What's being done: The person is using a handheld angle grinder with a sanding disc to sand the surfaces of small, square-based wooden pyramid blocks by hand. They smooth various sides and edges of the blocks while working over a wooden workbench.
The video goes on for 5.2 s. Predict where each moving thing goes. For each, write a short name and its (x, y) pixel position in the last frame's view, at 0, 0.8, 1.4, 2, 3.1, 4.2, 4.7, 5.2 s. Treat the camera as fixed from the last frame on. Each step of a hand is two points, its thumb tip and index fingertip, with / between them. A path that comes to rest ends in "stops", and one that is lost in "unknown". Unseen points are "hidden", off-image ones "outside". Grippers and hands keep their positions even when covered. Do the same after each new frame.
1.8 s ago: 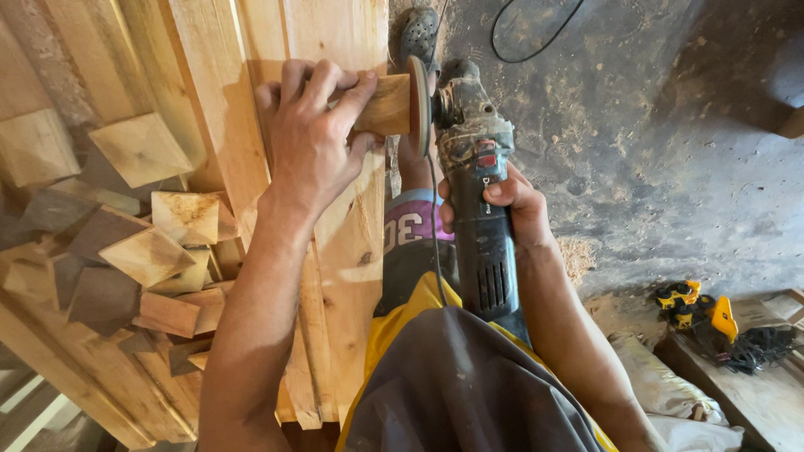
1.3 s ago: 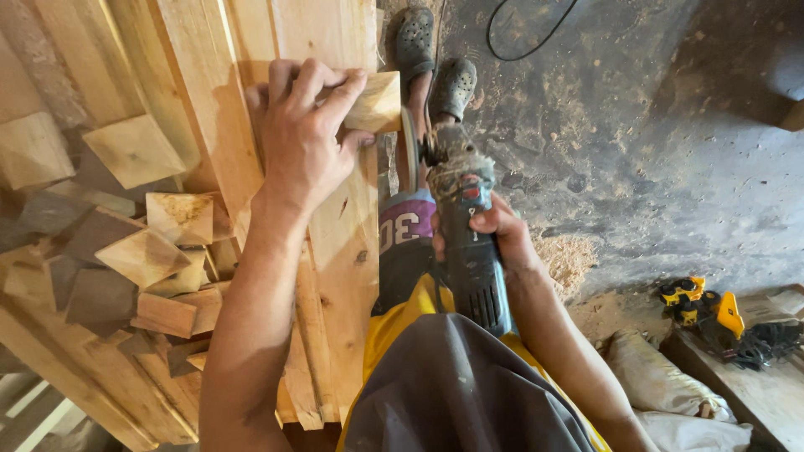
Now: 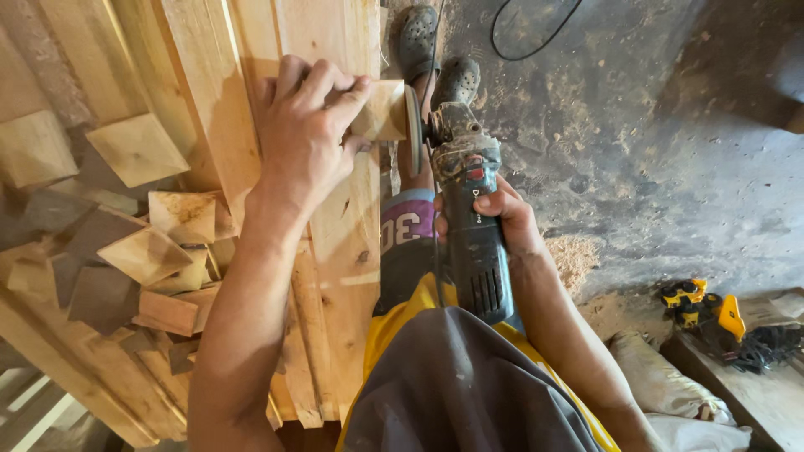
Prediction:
angle grinder with sanding disc: (470, 207) (466, 222) (491, 221) (466, 215) (467, 193) (477, 223) (462, 224) (463, 214)
pale wooden pyramid block: (378, 109) (370, 110) (343, 117) (370, 118) (372, 115) (353, 127) (371, 131) (372, 131)
left hand: (366, 136)/(372, 82) (353, 128)/(364, 85) (362, 156)/(318, 91) (364, 151)/(358, 95) (358, 133)/(360, 99) (358, 165)/(328, 113) (356, 155)/(357, 107) (353, 153)/(359, 109)
right hand: (482, 203)/(455, 172) (477, 220)/(445, 191) (501, 219)/(469, 189) (478, 216)/(448, 189) (476, 195)/(449, 165) (487, 223)/(460, 196) (470, 223)/(444, 193) (475, 214)/(447, 186)

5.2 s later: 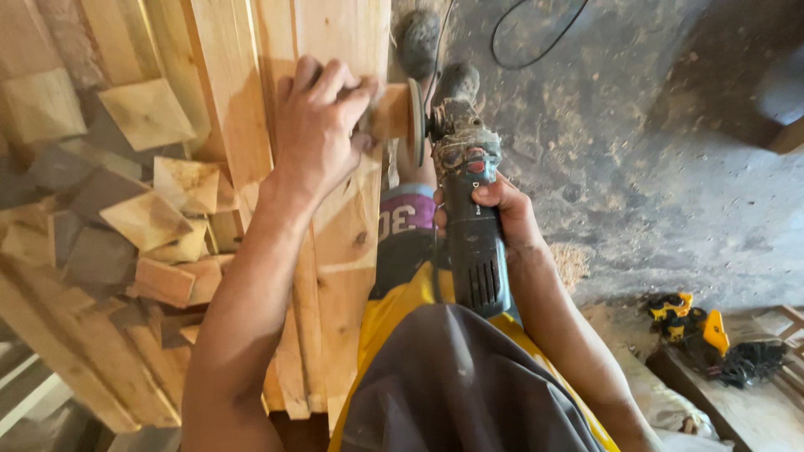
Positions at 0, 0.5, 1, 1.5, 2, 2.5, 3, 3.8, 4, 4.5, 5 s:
angle grinder with sanding disc: (471, 198) (498, 220) (533, 245) (534, 226) (524, 225) (527, 203) (442, 243) (573, 268) (570, 272) (597, 253) (558, 246)
pale wooden pyramid block: (384, 110) (344, 70) (340, 75) (387, 116) (413, 124) (384, 33) (273, 181) (359, 172) (449, 137) (521, 79) (613, 5)
left hand: (363, 133)/(374, 86) (311, 106)/(306, 32) (341, 110)/(309, 71) (373, 194)/(352, 140) (402, 198)/(387, 135) (409, 160)/(333, 22) (357, 160)/(329, 116) (361, 173)/(352, 147) (444, 144)/(437, 118) (404, 151)/(399, 133) (225, 147)/(212, 138)
right hand: (484, 196)/(455, 171) (511, 218)/(477, 195) (556, 241)/(512, 201) (554, 234)/(505, 206) (545, 225)/(501, 192) (547, 207)/(502, 172) (457, 232)/(444, 205) (593, 270)/(574, 227) (592, 277)/(572, 236) (624, 259)/(590, 213) (575, 265)/(550, 211)

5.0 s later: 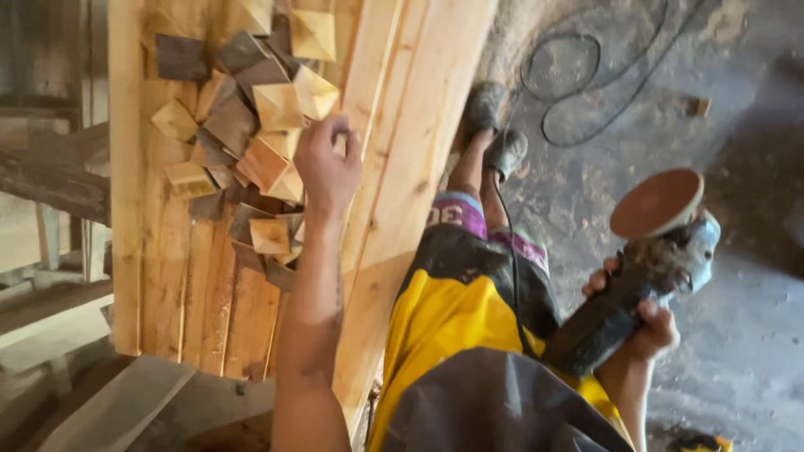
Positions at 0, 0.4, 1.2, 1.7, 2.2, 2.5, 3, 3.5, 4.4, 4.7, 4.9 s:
angle grinder with sanding disc: (634, 282) (625, 283) (644, 246) (601, 189) (571, 164) (555, 159) (556, 158) (560, 157) (551, 156) (566, 170) (573, 174)
yellowish wooden pyramid block: (313, 35) (313, 35) (456, 71) (485, 73) (484, 71) (476, 71) (476, 72) (479, 68) (484, 68) (479, 65) (458, 57)
left hand: (352, 133)/(346, 122) (319, 67)/(320, 28) (451, 96)/(441, 47) (471, 132)/(470, 67) (474, 136)/(481, 82) (474, 133)/(475, 84) (473, 135)/(476, 85) (472, 133)/(478, 84) (473, 131)/(476, 84) (464, 128)/(472, 78) (449, 126)/(450, 61)
right hand: (652, 302)/(630, 250) (636, 328)/(613, 268) (652, 273)/(625, 225) (573, 221)/(623, 166) (537, 193)/(628, 125) (524, 188)/(614, 122) (522, 187)/(607, 120) (524, 190)/(611, 124) (515, 188)/(599, 122) (538, 191)/(614, 127) (545, 197)/(623, 129)

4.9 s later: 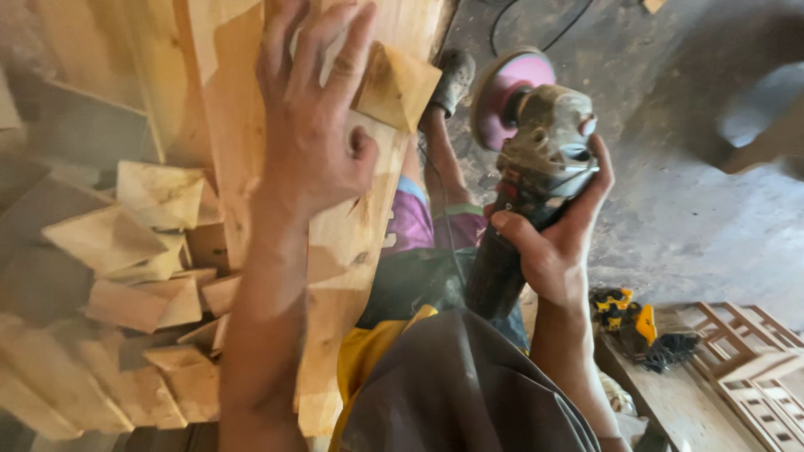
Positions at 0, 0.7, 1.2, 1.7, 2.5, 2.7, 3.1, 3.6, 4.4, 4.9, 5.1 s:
angle grinder with sanding disc: (533, 191) (522, 177) (504, 174) (517, 172) (523, 176) (523, 176) (530, 174) (503, 165) (507, 166) (520, 172) (530, 169)
yellowish wooden pyramid block: (397, 87) (422, 91) (418, 95) (417, 90) (392, 71) (396, 78) (414, 90) (412, 89) (411, 83) (413, 83) (383, 66)
left hand: (371, 130)/(364, 40) (401, 136)/(391, 79) (394, 134)/(389, 78) (392, 135)/(386, 74) (351, 109)/(351, 26) (413, 115)/(352, 65) (394, 137)/(384, 74) (395, 132)/(388, 70) (395, 131)/(386, 65) (389, 122)/(385, 53) (356, 99)/(339, 21)
right hand: (502, 220)/(590, 134) (489, 216)/(583, 127) (471, 210)/(562, 123) (479, 209)/(572, 121) (491, 208)/(581, 128) (493, 205)/(584, 126) (495, 206)/(590, 124) (465, 204)/(559, 113) (474, 206)/(566, 118) (490, 200)/(577, 120) (499, 196)/(587, 119)

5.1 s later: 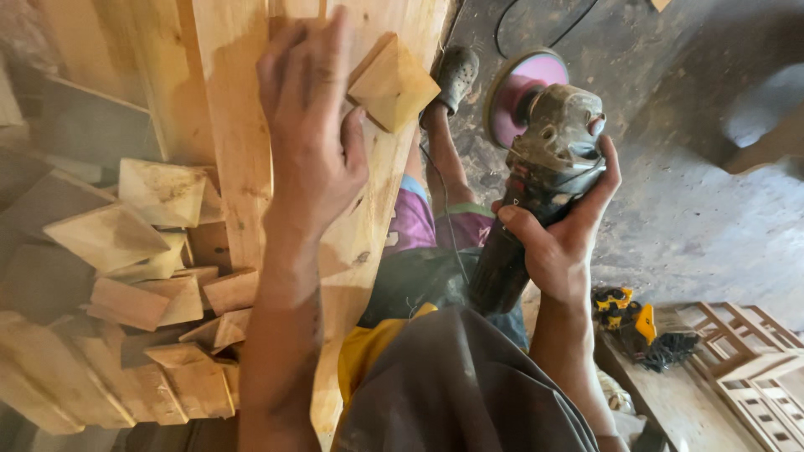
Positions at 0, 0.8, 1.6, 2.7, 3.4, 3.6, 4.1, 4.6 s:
angle grinder with sanding disc: (540, 188) (515, 180) (522, 182) (511, 172) (516, 168) (538, 176) (587, 195) (533, 198)
yellowish wooden pyramid block: (393, 84) (417, 88) (415, 84) (416, 80) (414, 79) (420, 79) (431, 65) (426, 73)
left hand: (364, 116)/(349, 41) (403, 136)/(385, 76) (405, 131)/(382, 68) (387, 125)/(381, 66) (390, 123)/(382, 63) (399, 116)/(386, 53) (392, 105)/(414, 22) (400, 120)/(412, 54)
right hand: (508, 215)/(601, 139) (479, 218)/(577, 130) (488, 212)/(580, 125) (471, 212)/(568, 119) (479, 211)/(575, 118) (510, 204)/(599, 116) (598, 210)/(579, 155) (550, 203)/(511, 159)

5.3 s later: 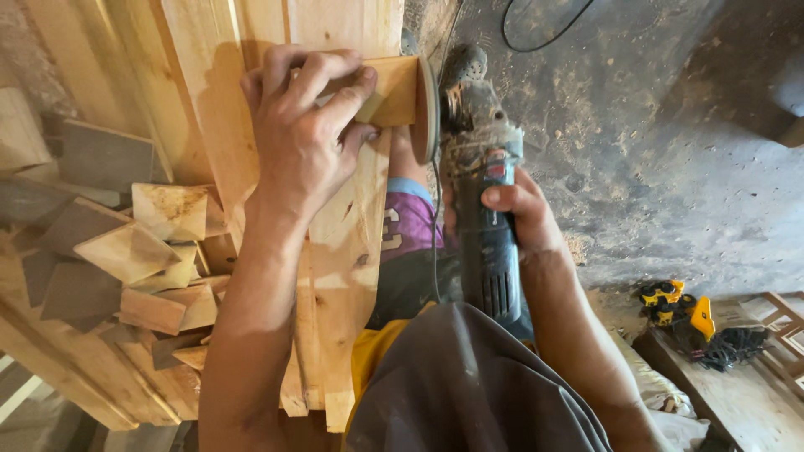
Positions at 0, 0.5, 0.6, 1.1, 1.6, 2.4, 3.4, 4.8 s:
angle grinder with sanding disc: (484, 195) (481, 205) (481, 203) (476, 221) (512, 235) (489, 206) (481, 232) (488, 217)
yellowish wooden pyramid block: (387, 92) (379, 93) (381, 90) (380, 90) (368, 89) (401, 106) (392, 109) (400, 130)
left hand: (365, 127)/(370, 82) (369, 120)/(368, 79) (367, 126)/(366, 81) (360, 126)/(365, 83) (369, 124)/(329, 52) (373, 129)/(384, 80) (370, 128)/(381, 80) (374, 133)/(377, 107)
right hand: (493, 195)/(453, 173) (486, 202)/(449, 177) (488, 198)/(452, 172) (486, 220)/(450, 196) (521, 229)/(493, 204) (498, 201)/(469, 176) (487, 231)/(459, 204) (497, 213)/(468, 194)

